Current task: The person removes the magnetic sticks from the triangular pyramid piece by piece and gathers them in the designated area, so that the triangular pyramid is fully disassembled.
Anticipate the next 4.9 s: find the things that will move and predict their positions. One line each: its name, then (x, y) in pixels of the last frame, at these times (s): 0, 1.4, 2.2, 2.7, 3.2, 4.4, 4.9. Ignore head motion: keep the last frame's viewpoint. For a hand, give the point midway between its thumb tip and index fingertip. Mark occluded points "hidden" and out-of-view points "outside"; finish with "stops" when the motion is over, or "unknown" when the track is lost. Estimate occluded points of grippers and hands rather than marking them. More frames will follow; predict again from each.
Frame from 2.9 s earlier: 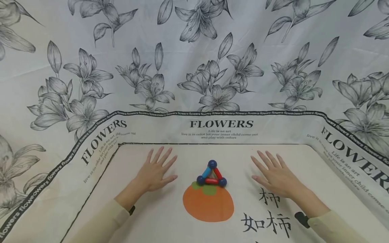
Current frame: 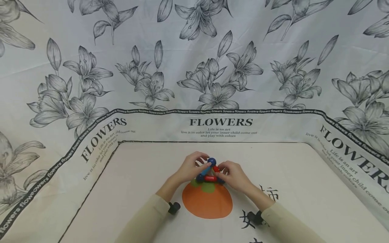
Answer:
dark blue magnetic ball: (211, 162) (207, 158) (194, 161) (189, 170) (189, 175) (189, 180) (189, 180)
dark blue magnetic ball: (200, 178) (199, 177) (202, 183) (204, 187) (207, 189) stops
dark blue magnetic ball: hidden (210, 162) (207, 165) (205, 168) stops
light blue magnetic stick: (205, 171) (203, 169) (198, 172) (197, 178) (198, 182) (198, 185) (199, 185)
red magnetic stick: (216, 169) (221, 168) (228, 171) (231, 173) (234, 175) (236, 180) (236, 180)
red magnetic stick: hidden hidden (201, 164) (197, 170) (198, 172) stops
red magnetic stick: hidden (207, 170) (205, 173) (205, 177) (207, 178) (208, 180) (208, 181)
red magnetic stick: (210, 178) (210, 178) (212, 181) (214, 182) (216, 184) stops
left hand: (216, 160) (214, 156) (202, 160) (196, 169) (196, 174) (197, 180) (197, 180)
right hand: (222, 171) (224, 171) (231, 174) (234, 175) (238, 177) (242, 182) (238, 179)

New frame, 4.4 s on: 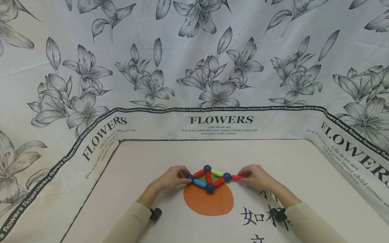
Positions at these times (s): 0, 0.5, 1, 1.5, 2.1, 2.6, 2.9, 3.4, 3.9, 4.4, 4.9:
right hand: (243, 179) (239, 176) (222, 171) (209, 170) (203, 173) (204, 175) (203, 173) (208, 171) (211, 175) (208, 186) (208, 187)

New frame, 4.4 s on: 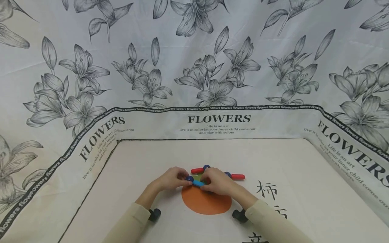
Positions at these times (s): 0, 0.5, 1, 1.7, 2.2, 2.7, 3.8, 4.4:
dark blue magnetic ball: (190, 180) (190, 179) (187, 180) (189, 154) stops
left hand: (198, 180) (197, 180) (195, 180) (197, 154) (197, 152) (195, 153) (201, 174) (202, 173)
right hand: (206, 185) (206, 186) (205, 186) (206, 187) (206, 187) (207, 184) (211, 167) (211, 168)

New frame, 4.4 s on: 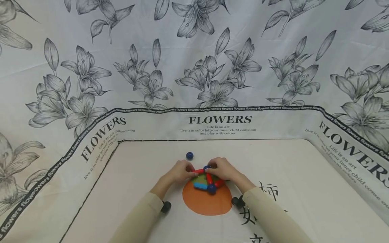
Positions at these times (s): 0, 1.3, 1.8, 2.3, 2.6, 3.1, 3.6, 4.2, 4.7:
light blue magnetic stick: (201, 186) (201, 186) (201, 186) (201, 186) (201, 186) (201, 186) (201, 186) (200, 184) (176, 178)
red magnetic stick: (198, 171) (175, 164) (167, 163) stops
left hand: (203, 174) (180, 166) (172, 165) (170, 164) (179, 169) (201, 184) (207, 187) (205, 187) (182, 180)
right hand: (211, 169) (211, 168) (212, 168) (216, 168) (217, 177) (215, 187) stops

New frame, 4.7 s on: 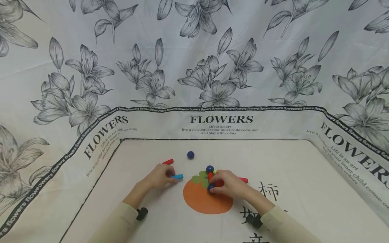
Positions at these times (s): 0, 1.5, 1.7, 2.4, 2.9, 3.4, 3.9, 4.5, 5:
dark blue magnetic ball: (210, 189) (211, 189) (209, 188) (206, 185) (204, 185) (196, 181) (196, 180) (195, 180) (196, 184)
light blue magnetic stick: (177, 177) (161, 173) stops
left hand: (183, 179) (177, 170) (191, 179) (215, 187) (212, 186) (205, 182) (205, 182) stops
right hand: (215, 188) (221, 186) (219, 186) (219, 188) (220, 188) (223, 188) (213, 177) (209, 178) (210, 178)

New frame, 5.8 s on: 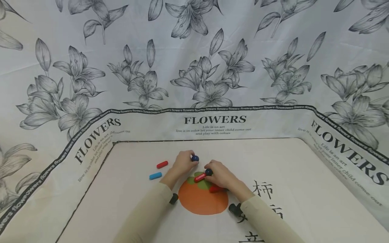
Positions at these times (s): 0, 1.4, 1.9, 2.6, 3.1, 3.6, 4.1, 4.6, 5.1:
red magnetic stick: (200, 178) (201, 176) (201, 176) (202, 177) (201, 177) (178, 167) stops
left hand: (203, 160) (204, 178) (206, 179) (206, 179) (205, 180) (184, 170) (179, 168) (177, 167) (188, 171)
right hand: (211, 173) (213, 172) (213, 172) (213, 172) (214, 172) (214, 172) (214, 172) (214, 172) (221, 177)

